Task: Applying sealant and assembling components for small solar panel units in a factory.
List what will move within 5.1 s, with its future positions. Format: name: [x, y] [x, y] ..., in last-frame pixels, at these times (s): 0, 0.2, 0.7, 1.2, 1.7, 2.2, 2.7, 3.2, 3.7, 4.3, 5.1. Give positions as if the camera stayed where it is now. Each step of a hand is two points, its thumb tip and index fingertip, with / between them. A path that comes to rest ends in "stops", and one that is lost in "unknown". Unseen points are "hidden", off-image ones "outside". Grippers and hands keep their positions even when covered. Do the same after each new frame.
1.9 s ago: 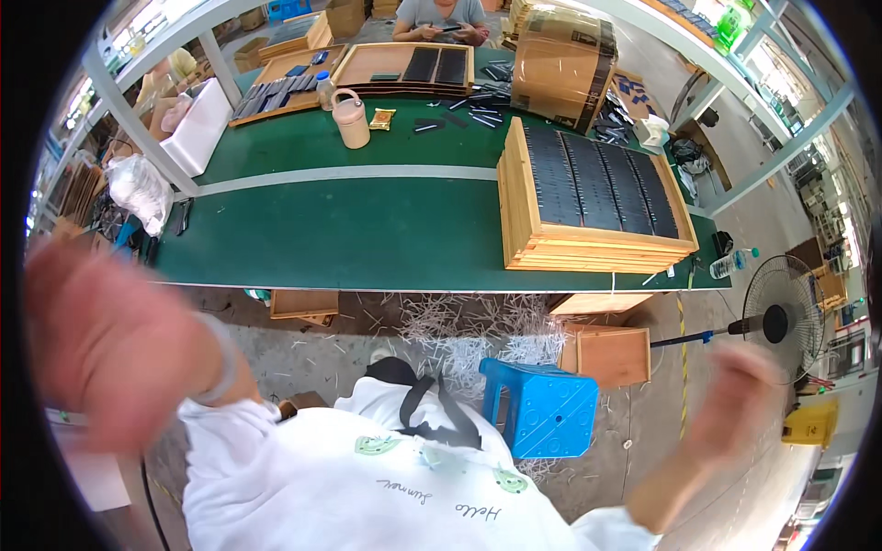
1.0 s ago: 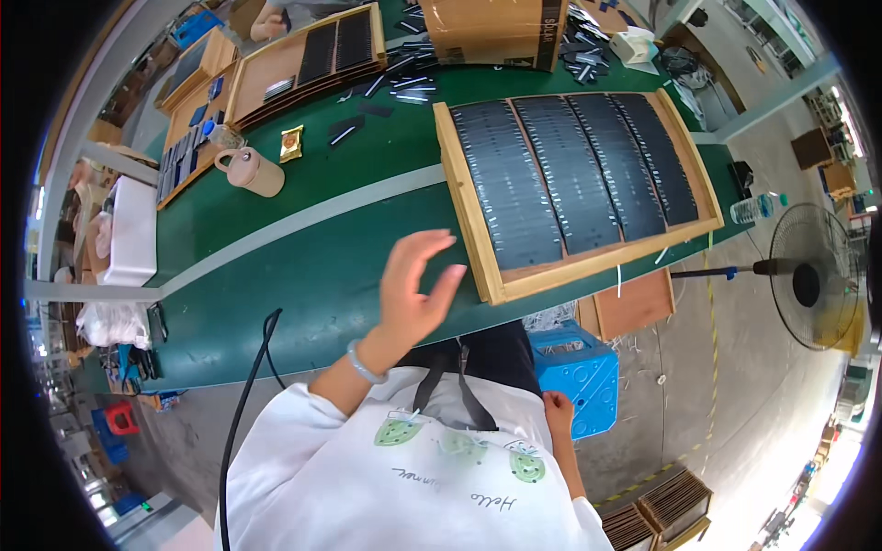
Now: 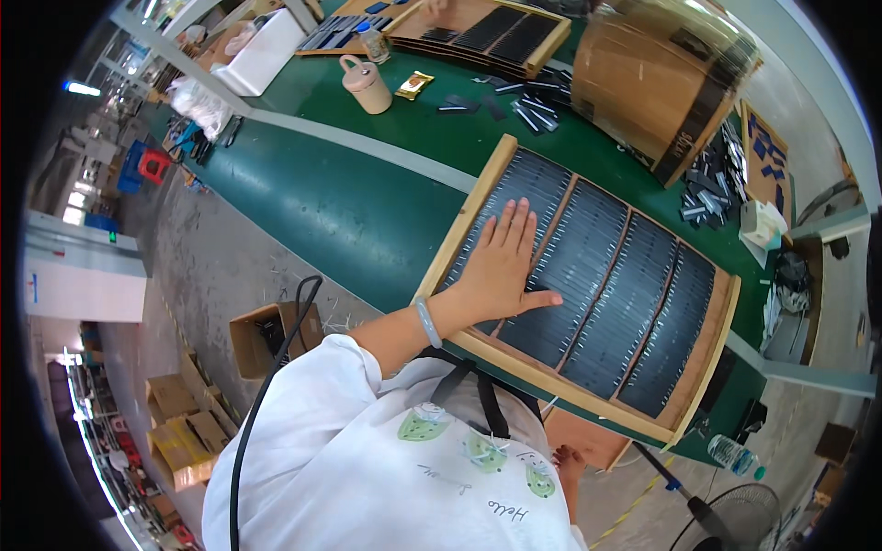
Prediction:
green and white sealant tube: hidden hidden hidden hidden hidden [672, 422] [678, 409] [631, 354] [629, 348] [630, 348] [645, 360]
small white cap: hidden hidden hidden hidden hidden [689, 385] [649, 337] [548, 295] [548, 274] [548, 271] [559, 278]
right hand: [565, 446]/[562, 447] [553, 445]/[550, 444] [551, 439]/[547, 440] [562, 438]/[559, 437] [648, 428]/[655, 429] [662, 440]/[667, 437] [675, 444]/[692, 439] [678, 375]/[644, 384] [689, 372]/[651, 373] [681, 376]/[641, 388] [699, 409]/[661, 392]

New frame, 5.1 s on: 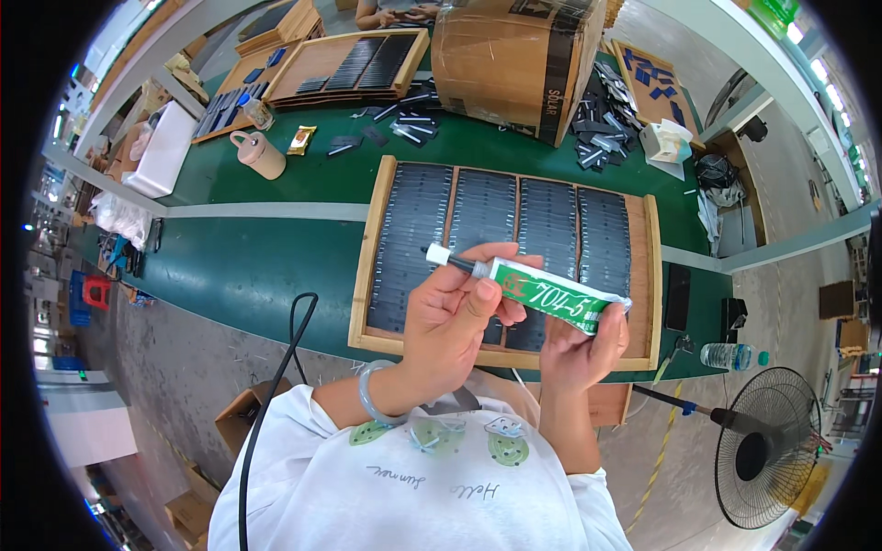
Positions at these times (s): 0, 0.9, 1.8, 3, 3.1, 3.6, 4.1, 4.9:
green and white sealant tube: [551, 293] [535, 282] [519, 295] [533, 300] [535, 302] [529, 308] [534, 297] [527, 278]
small white cap: [438, 255] [424, 269] [394, 283] [407, 298] [408, 300] [406, 311] [403, 296] [399, 282]
left hand: [486, 285]/[507, 246] [481, 291]/[486, 241] [449, 306]/[461, 249] [468, 324]/[479, 259] [469, 325]/[480, 261] [469, 333]/[476, 267] [462, 319]/[470, 254] [460, 302]/[464, 235]
right hand: [637, 317]/[590, 318] [611, 286]/[561, 240] [600, 289]/[571, 245] [629, 290]/[608, 287] [629, 288]/[607, 286] [617, 289]/[599, 279] [609, 286]/[591, 271] [627, 270]/[595, 253]

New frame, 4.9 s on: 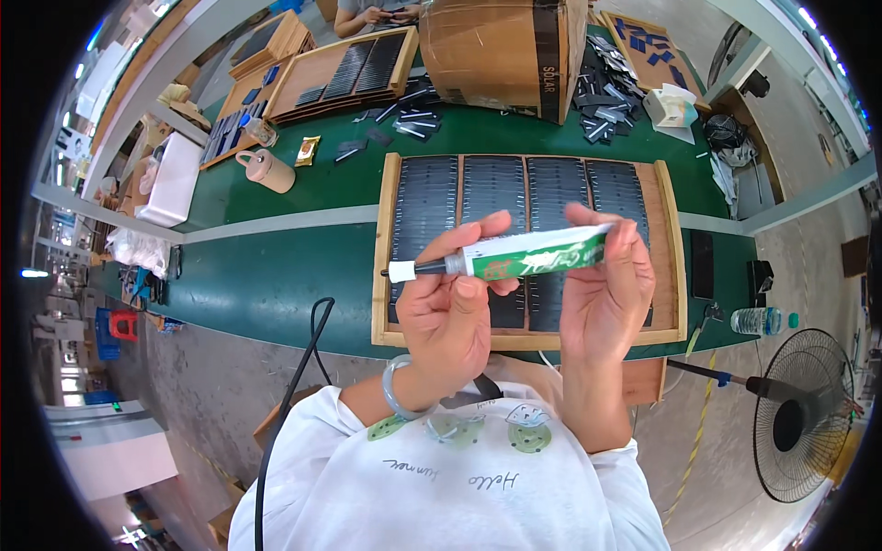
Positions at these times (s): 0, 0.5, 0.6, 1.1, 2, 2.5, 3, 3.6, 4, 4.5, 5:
green and white sealant tube: [531, 253] [529, 238] [539, 238] [531, 231] [542, 234] [552, 224] [615, 223] [548, 215] [593, 238] [617, 145] [513, 152]
small white cap: [401, 271] [390, 244] [394, 238] [396, 240] [458, 243] [419, 239] [305, 219] [353, 278] stops
left hand: [463, 284]/[461, 217] [439, 255]/[446, 199] [444, 249]/[455, 196] [450, 244]/[462, 195] [493, 273]/[468, 200] [431, 252]/[429, 225] [313, 223]/[316, 216] [358, 277]/[354, 278] [343, 329]/[338, 327] [442, 441]/[441, 450] [460, 440]/[465, 447]
right hand: [636, 236]/[600, 221] [611, 249]/[583, 264] [622, 254]/[595, 264] [623, 232]/[557, 196] [622, 217]/[568, 183] [614, 212]/[562, 187] [653, 219]/[616, 191] [579, 191]/[552, 186] [611, 213]/[590, 209] [618, 115]/[595, 117] [500, 128]/[486, 132]

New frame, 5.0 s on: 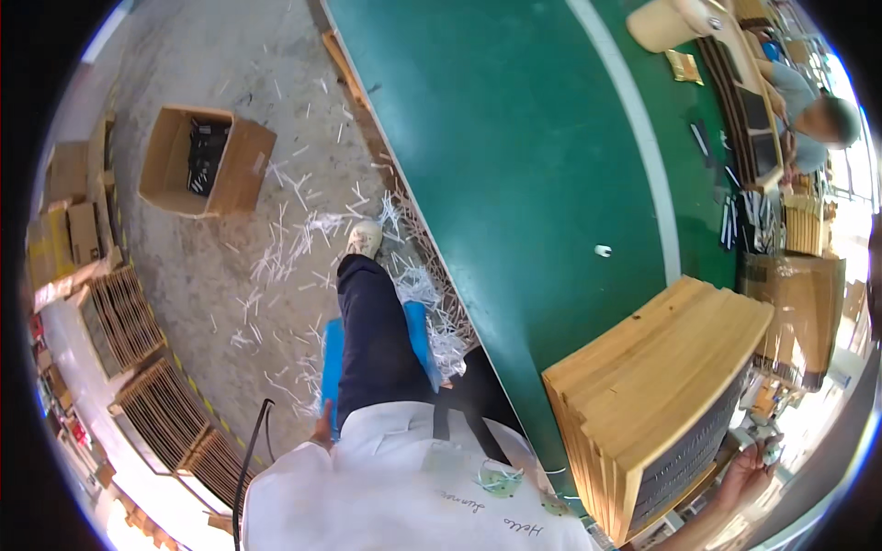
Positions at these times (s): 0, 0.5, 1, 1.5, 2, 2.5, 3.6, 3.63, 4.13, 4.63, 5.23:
green and white sealant tube: [770, 450] [758, 464] [716, 499] [679, 520] [709, 509] [756, 475] [733, 409] [732, 407] [726, 403] stops
left hand: [329, 365]/[323, 371] [321, 353]/[321, 351] [579, 278]/[606, 261] [648, 192]/[647, 186] [765, 506]/[775, 490] outside [615, 526]/[677, 450] [616, 525]/[678, 450] [618, 526]/[663, 449] stops
right hand: [784, 433]/[782, 418] [769, 467]/[769, 452] [732, 508]/[735, 495] [693, 527]/[697, 518] [723, 516]/[725, 501] [764, 485]/[767, 467] [782, 400]/[757, 385] [780, 400]/[756, 385] [776, 393]/[750, 379] stops

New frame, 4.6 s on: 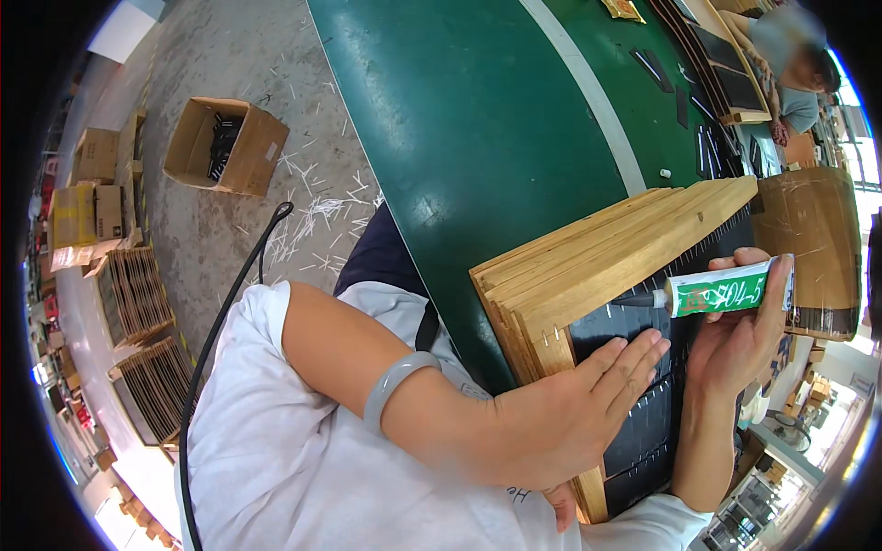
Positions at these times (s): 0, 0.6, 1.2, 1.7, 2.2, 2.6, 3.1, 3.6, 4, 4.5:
green and white sealant tube: [722, 291] [722, 292] [722, 289] [723, 290] [729, 294] [727, 293] [727, 291] [727, 293] [726, 292] [770, 291]
left hand: [576, 502]/[639, 370] [575, 501]/[640, 369] [573, 505]/[636, 372] [575, 499]/[630, 379] [576, 501]/[637, 376] [580, 497]/[629, 382] [577, 495]/[621, 396] [576, 498]/[632, 378] [578, 496]/[634, 377] [566, 498]/[638, 374]
right hand: [788, 266]/[751, 247] [787, 270]/[744, 253] [784, 264]/[743, 250] [780, 259]/[745, 249] [789, 264]/[755, 252] [788, 263]/[752, 253] [786, 262]/[750, 253] [785, 267]/[747, 259] [788, 262]/[755, 250] [810, 270]/[789, 254]

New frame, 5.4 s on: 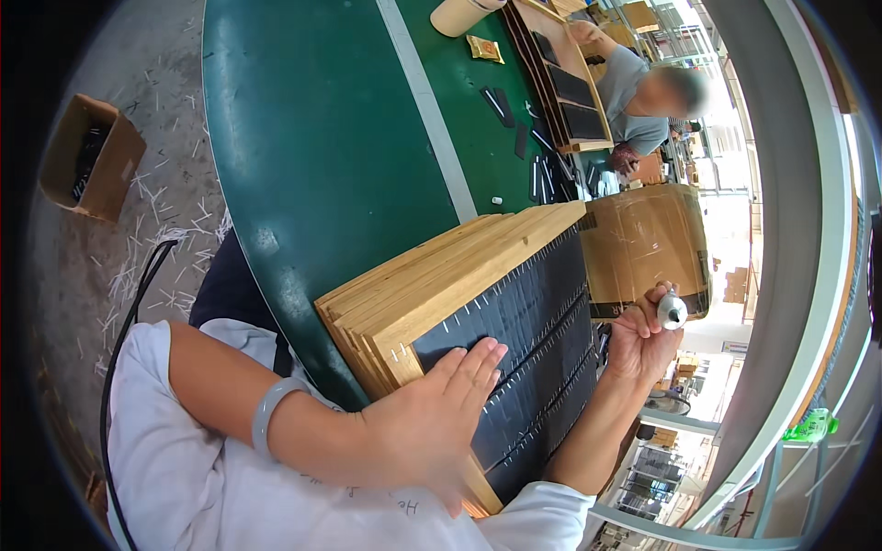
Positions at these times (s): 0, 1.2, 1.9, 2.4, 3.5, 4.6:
green and white sealant tube: [671, 310] [622, 367] [646, 339] [635, 376] [443, 437] [510, 367]
left hand: [464, 495]/[486, 375] [607, 389]/[641, 326] [606, 416]/[612, 389] [693, 426]/[663, 397] [433, 466]/[416, 407] [492, 409]/[479, 343]
right hand: [679, 292]/[667, 284] [670, 380]/[597, 393] [592, 396]/[549, 384] [556, 388]/[550, 391] [490, 458]/[512, 417] [569, 398]/[585, 388]

